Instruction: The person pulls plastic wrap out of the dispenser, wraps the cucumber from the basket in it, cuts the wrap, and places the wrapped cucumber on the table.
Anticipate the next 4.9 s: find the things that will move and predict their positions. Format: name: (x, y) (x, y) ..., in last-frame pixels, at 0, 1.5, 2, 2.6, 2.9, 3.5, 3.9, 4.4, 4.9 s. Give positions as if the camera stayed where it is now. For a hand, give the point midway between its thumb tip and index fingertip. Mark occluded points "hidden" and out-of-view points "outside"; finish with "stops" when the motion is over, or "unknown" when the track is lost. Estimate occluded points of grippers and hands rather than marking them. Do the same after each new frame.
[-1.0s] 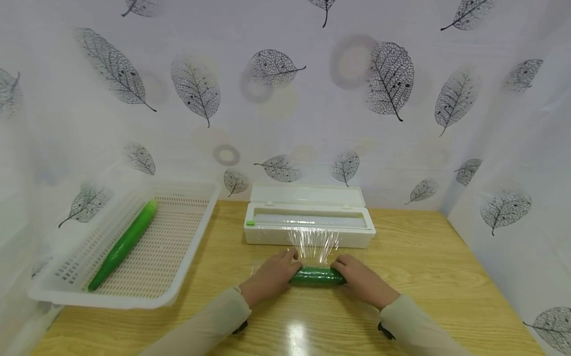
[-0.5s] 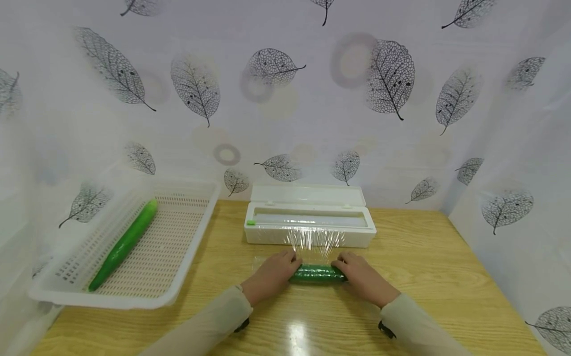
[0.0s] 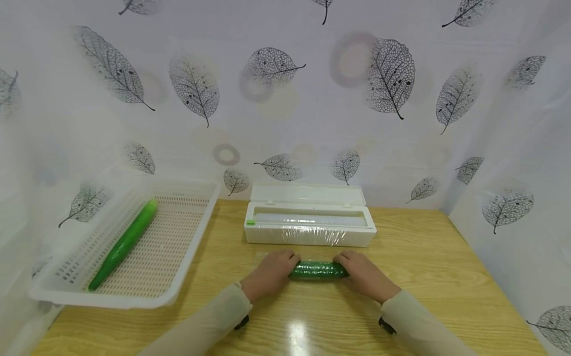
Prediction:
right hand: (338, 271) (344, 270) (348, 267) (361, 264) (363, 263) (359, 262) (356, 261) (358, 267) (354, 264)

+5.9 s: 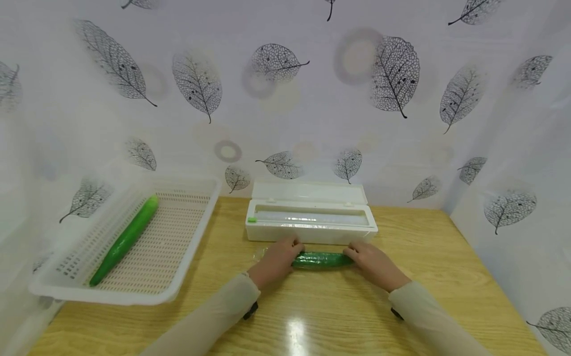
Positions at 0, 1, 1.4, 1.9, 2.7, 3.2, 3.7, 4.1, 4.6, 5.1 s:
left hand: (299, 261) (295, 251) (291, 253) (292, 253) (290, 246) (278, 248) (268, 247) (255, 225) (262, 225) (255, 222)
right hand: (347, 260) (346, 256) (343, 249) (344, 249) (345, 249) (344, 248) (345, 250) (337, 235) (267, 221) (249, 224)

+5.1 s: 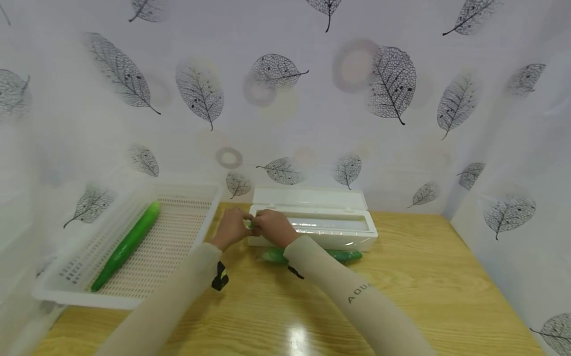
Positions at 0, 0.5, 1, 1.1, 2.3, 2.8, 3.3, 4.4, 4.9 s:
small green slide cutter: (252, 226) (254, 226) (271, 227) (278, 226) (287, 226) (313, 228) (345, 229) (373, 232) (372, 230)
right hand: (250, 229) (253, 228) (271, 230) (276, 231) (286, 230) (313, 233) (344, 232) (375, 234) (371, 228)

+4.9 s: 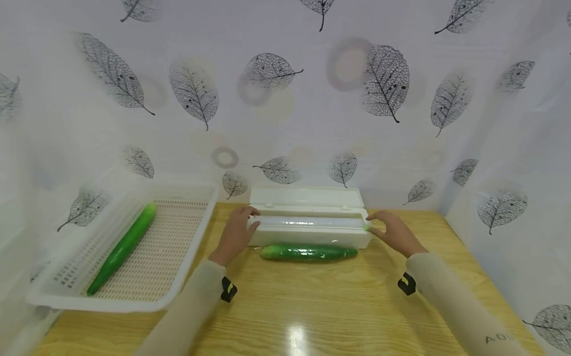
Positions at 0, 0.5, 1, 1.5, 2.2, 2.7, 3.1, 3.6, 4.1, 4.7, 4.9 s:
green cucumber: (309, 253) (308, 254) (306, 262) (308, 279) (311, 275) (312, 273) (313, 271) (314, 270) (312, 268) (313, 262) (311, 262)
clear plastic wrap sheet: (309, 246) (308, 250) (306, 255) (310, 274) (314, 267) (316, 267) (316, 268) (316, 267) (314, 265) (314, 259) (312, 259)
left hand: (262, 221) (294, 251) (291, 260) (290, 283) (289, 278) (293, 276) (291, 270) (291, 272) (289, 273) (287, 265) (287, 263)
right hand: (368, 226) (321, 257) (319, 261) (323, 282) (335, 279) (338, 275) (339, 273) (338, 272) (338, 269) (343, 264) (342, 262)

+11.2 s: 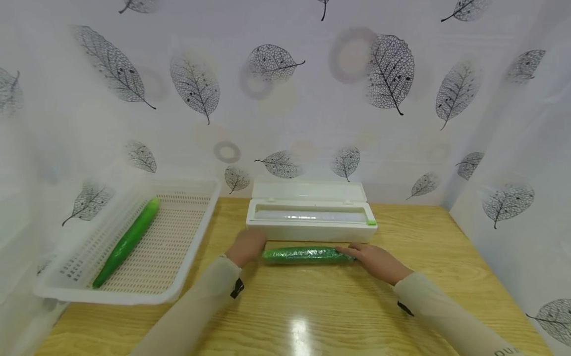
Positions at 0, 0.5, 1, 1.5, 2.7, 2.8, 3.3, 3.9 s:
left hand: (260, 254) (268, 245) (273, 258) (273, 253) (278, 251) (278, 249) (276, 257) (269, 255)

